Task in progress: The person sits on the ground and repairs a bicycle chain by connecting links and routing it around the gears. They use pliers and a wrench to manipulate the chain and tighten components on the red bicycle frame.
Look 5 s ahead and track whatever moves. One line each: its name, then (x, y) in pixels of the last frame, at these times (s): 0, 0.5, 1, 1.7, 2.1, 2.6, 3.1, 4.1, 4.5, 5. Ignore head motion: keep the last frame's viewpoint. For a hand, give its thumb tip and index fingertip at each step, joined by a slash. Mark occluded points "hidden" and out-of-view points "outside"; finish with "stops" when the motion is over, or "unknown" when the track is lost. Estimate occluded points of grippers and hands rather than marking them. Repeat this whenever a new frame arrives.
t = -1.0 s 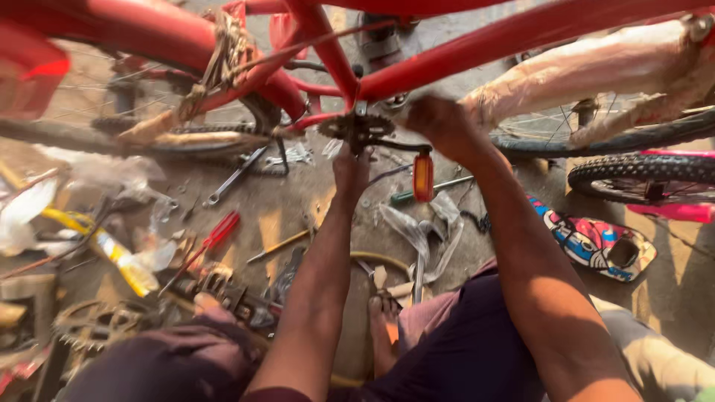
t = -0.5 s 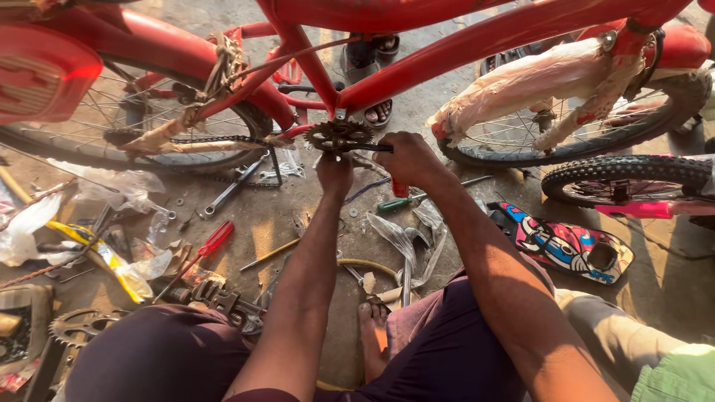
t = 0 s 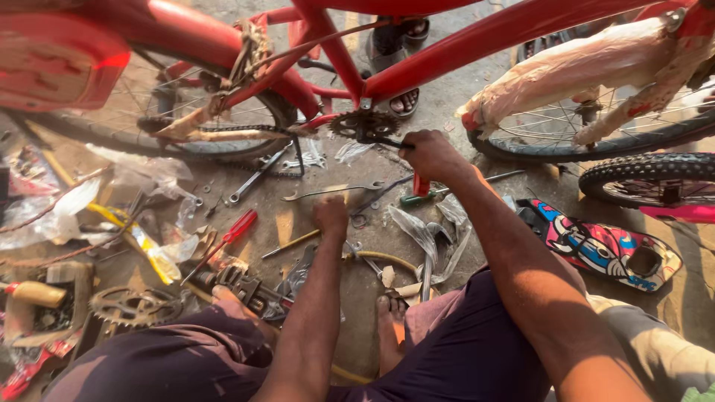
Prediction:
red bicycle: (363, 92) (363, 92) (362, 85) (377, 99) (378, 122) (424, 157) (425, 162) (367, 130) (372, 121) (375, 117)
left hand: (338, 195)/(336, 200) (326, 123)/(319, 109) (326, 48)/(343, 39) (357, 95)/(357, 96) (373, 121)/(372, 121) (353, 162)/(354, 155) (346, 159)/(346, 150) (356, 128)/(365, 127) (362, 126)/(363, 114) (354, 115)/(354, 109)
right hand: (401, 153)/(405, 151) (400, 151)/(402, 147) (395, 161)/(401, 152) (403, 160)/(406, 160) (388, 176)/(382, 176) (372, 171)/(367, 173) (370, 172)/(364, 178) (394, 121)/(401, 115) (390, 116)/(396, 111) (533, 183)/(529, 178)

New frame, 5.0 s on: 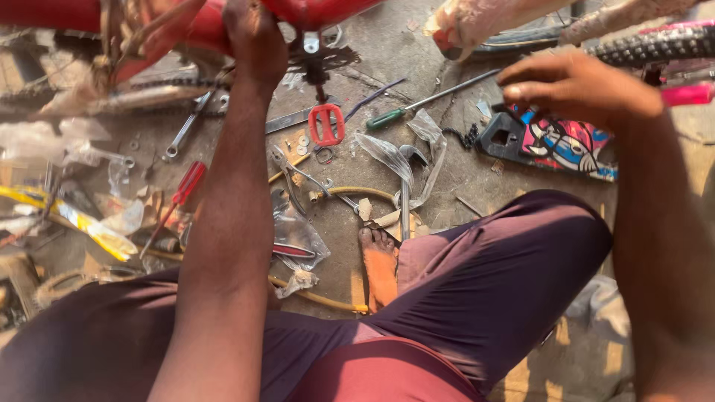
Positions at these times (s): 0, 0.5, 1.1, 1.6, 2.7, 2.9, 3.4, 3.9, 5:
red bicycle: (307, 13) (280, 16) outside outside outside outside outside outside outside
bicycle chain: (168, 84) (127, 128) (82, 177) (36, 158) outside (92, 138) stops
left hand: (275, 19)/(273, 10) (214, 111)/(208, 105) (36, 251)/(30, 221) (87, 209)/(91, 183) (104, 130)/(84, 91) (2, 128)/outside outside outside unknown
right hand: (505, 95)/(500, 86) (321, 22)/(314, 7) (81, 194)/(82, 187) (20, 213)/outside (103, 74)/(85, 67) (141, 31)/(108, 16) outside outside outside

